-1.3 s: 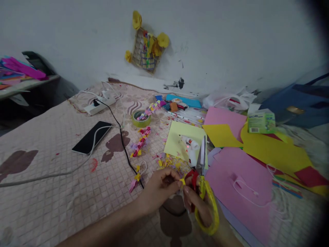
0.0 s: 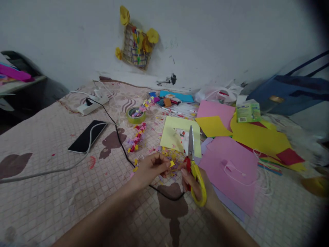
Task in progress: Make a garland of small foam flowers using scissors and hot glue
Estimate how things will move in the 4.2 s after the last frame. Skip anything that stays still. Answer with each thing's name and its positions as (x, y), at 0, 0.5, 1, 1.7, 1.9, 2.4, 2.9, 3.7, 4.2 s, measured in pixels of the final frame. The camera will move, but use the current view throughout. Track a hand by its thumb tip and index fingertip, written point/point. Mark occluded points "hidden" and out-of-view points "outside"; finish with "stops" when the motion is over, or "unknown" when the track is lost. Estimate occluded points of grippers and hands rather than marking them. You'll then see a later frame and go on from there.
yellow and red handled scissors: (192, 162) (187, 168) (182, 172) stops
small yellow foam piece: (172, 163) (170, 142) (168, 143) (169, 143) (168, 143) (168, 143) stops
left hand: (173, 164)/(169, 166) (170, 143)/(168, 146) (170, 143)/(167, 147) (169, 144)/(168, 148) (169, 144)/(168, 147) (168, 144)/(168, 147) (168, 145)/(167, 147) (168, 144)/(166, 148) (167, 143)/(164, 147)
right hand: (180, 169)/(179, 172) (179, 178)/(182, 180) (176, 179)/(177, 182) (175, 181)/(181, 183) (175, 181)/(180, 184) (176, 181)/(179, 184) (176, 182)/(181, 184) (176, 183)/(183, 188) (176, 183)/(182, 189)

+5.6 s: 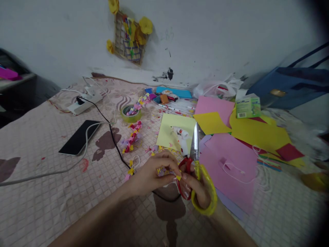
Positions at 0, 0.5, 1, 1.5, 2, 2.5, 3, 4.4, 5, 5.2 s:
yellow and red handled scissors: (196, 165) (193, 167) (190, 170) (177, 174) stops
small yellow foam piece: (178, 178) (176, 175) (169, 158) (160, 146) stops
left hand: (179, 176)/(183, 178) (180, 177)/(175, 172) (171, 158)/(167, 161) (160, 145)/(159, 150) stops
right hand: (182, 172)/(184, 179) (178, 175)/(181, 179) (180, 176)/(178, 178) (172, 173)/(173, 187) (172, 185)/(174, 191) (171, 183)/(175, 190) (171, 183)/(175, 190) (171, 185)/(174, 190) stops

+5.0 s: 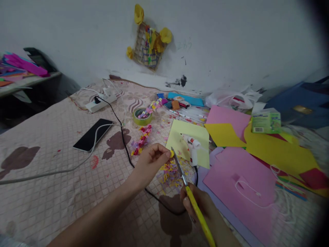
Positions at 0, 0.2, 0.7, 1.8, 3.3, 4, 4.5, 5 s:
yellow and red handled scissors: (188, 187) (188, 187) (188, 186) (198, 180) (189, 187) stops
small yellow foam piece: (172, 154) (172, 154) (171, 154) (183, 192) (173, 154) stops
left hand: (173, 153)/(170, 156) (172, 152)/(170, 156) (173, 154)/(169, 157) (186, 187)/(185, 186) (175, 155)/(172, 159) stops
right hand: (180, 197)/(183, 204) (179, 198)/(184, 204) (180, 196)/(185, 203) (185, 189)/(188, 194) (183, 197)/(187, 203) stops

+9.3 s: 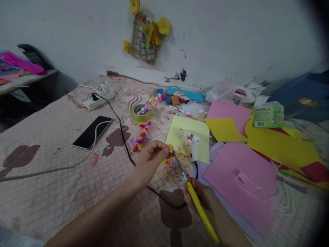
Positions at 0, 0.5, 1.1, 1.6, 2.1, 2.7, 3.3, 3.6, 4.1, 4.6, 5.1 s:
right hand: (183, 195)/(186, 199) (182, 194)/(187, 200) (180, 193)/(187, 201) (181, 195)/(184, 199) (182, 196)/(186, 200) (182, 196)/(187, 202) (181, 193)/(188, 198) (181, 195)/(187, 201) (186, 178)/(191, 197) (184, 200)/(191, 203) (185, 200)/(190, 202)

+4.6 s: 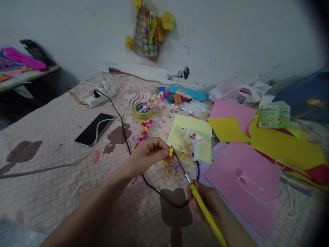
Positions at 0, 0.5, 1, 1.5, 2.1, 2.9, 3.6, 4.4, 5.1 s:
yellow and red handled scissors: (192, 185) (192, 185) (192, 185) (191, 185) (202, 175) (205, 171) (204, 169) (206, 170) (190, 181)
small yellow foam piece: (171, 152) (171, 150) (170, 150) (168, 149) (181, 165) (187, 181) (187, 172) (186, 173) (175, 149)
left hand: (173, 152)/(170, 154) (173, 153)/(170, 155) (171, 151)/(169, 153) (169, 149)/(166, 151) (183, 165)/(178, 167) (192, 178)/(186, 182) (191, 172)/(185, 175) (189, 174)/(183, 174) (174, 150)/(172, 152)
right hand: (186, 199)/(192, 202) (186, 199)/(191, 202) (184, 197)/(191, 202) (184, 195)/(190, 201) (189, 185)/(187, 186) (189, 181)/(192, 186) (188, 178)/(190, 183) (190, 179)/(191, 184) (187, 174)/(186, 192)

